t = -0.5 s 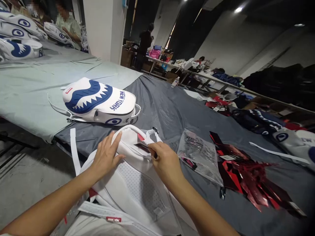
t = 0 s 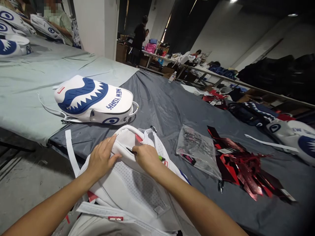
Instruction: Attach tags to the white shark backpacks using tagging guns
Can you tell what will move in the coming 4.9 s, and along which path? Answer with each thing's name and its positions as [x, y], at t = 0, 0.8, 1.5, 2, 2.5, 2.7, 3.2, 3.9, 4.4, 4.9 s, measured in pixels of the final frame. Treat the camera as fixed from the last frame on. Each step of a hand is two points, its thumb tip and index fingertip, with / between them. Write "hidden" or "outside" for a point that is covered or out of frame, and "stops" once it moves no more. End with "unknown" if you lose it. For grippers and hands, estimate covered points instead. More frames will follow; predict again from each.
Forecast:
white shark backpack: [135, 184] [134, 183] [135, 185] [135, 185] [134, 183] [135, 180] [129, 160] [129, 158] [145, 166] [164, 174]
green thread snips: [161, 159] [145, 150] [173, 154] [169, 156] [166, 157] [169, 158] [171, 152] [173, 151] [231, 182] [240, 194]
right hand: [137, 153]/[134, 155] [117, 151]/[117, 148] [147, 156]/[144, 158] [146, 154]/[140, 155] [144, 154]/[139, 152] [145, 151]/[139, 150] [153, 150]/[145, 153] [154, 152]/[148, 155] [228, 180]/[223, 179] [240, 196]/[238, 192]

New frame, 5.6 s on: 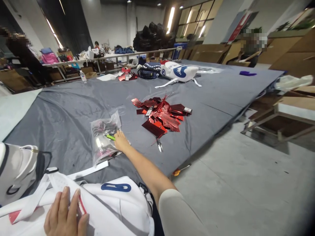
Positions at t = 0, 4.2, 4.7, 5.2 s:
white shark backpack: [84, 210] hidden [95, 205] outside
green thread snips: [110, 137] [126, 145] stops
red hang tag with cord: hidden [187, 117] [186, 120] [179, 124]
right hand: [114, 141]/[114, 136] [190, 126]/[188, 128] [193, 133]/[195, 133] [178, 132]/[181, 133]

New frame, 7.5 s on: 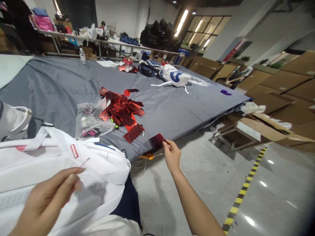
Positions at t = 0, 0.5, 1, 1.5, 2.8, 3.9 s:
white shark backpack: [64, 180] [64, 180] [64, 180] [64, 180] [67, 32] [67, 136]
red hang tag with cord: [157, 141] [97, 177] [72, 212] outside outside [71, 188]
left hand: [73, 178]/[80, 170] [91, 188]/[100, 182] [71, 200]/[83, 198] [47, 232]/[66, 222] unknown
right hand: [164, 142]/[160, 141] [109, 175]/[103, 170] [83, 194]/[76, 193] [44, 235]/outside unknown

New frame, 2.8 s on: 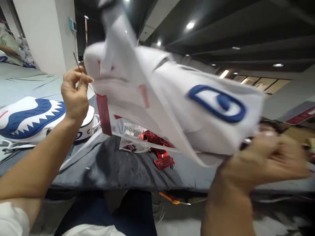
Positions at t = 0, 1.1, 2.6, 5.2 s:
white shark backpack: [172, 102] [125, 142] stops
red hang tag with cord: [104, 114] [123, 180] [116, 189] [115, 183]
left hand: [84, 79]/[88, 83] [118, 178]/[121, 183] [119, 183]/[118, 185] unknown
right hand: [248, 134]/[232, 141] [129, 176]/[125, 175] [121, 180]/[118, 182] [116, 182]/[118, 180]

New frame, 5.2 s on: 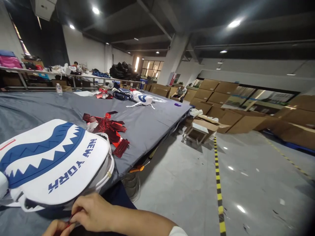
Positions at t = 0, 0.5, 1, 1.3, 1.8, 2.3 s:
red hang tag with cord: [66, 226] hidden hidden hidden [79, 221] hidden
right hand: [69, 222]/[70, 216] [71, 222]/[71, 220] [72, 219]/[74, 219] [74, 217]/[75, 218] [77, 215]/[77, 218] [77, 213]/[77, 217]

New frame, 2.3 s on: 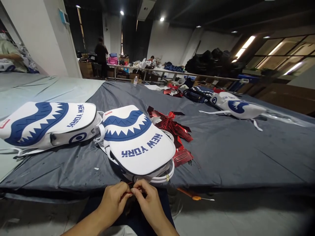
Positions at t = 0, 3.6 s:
white shark backpack: [49, 125] [109, 144]
left hand: [129, 192]/[129, 198] [88, 139]/[87, 141]
right hand: [134, 188]/[133, 191] [195, 213]/[194, 216]

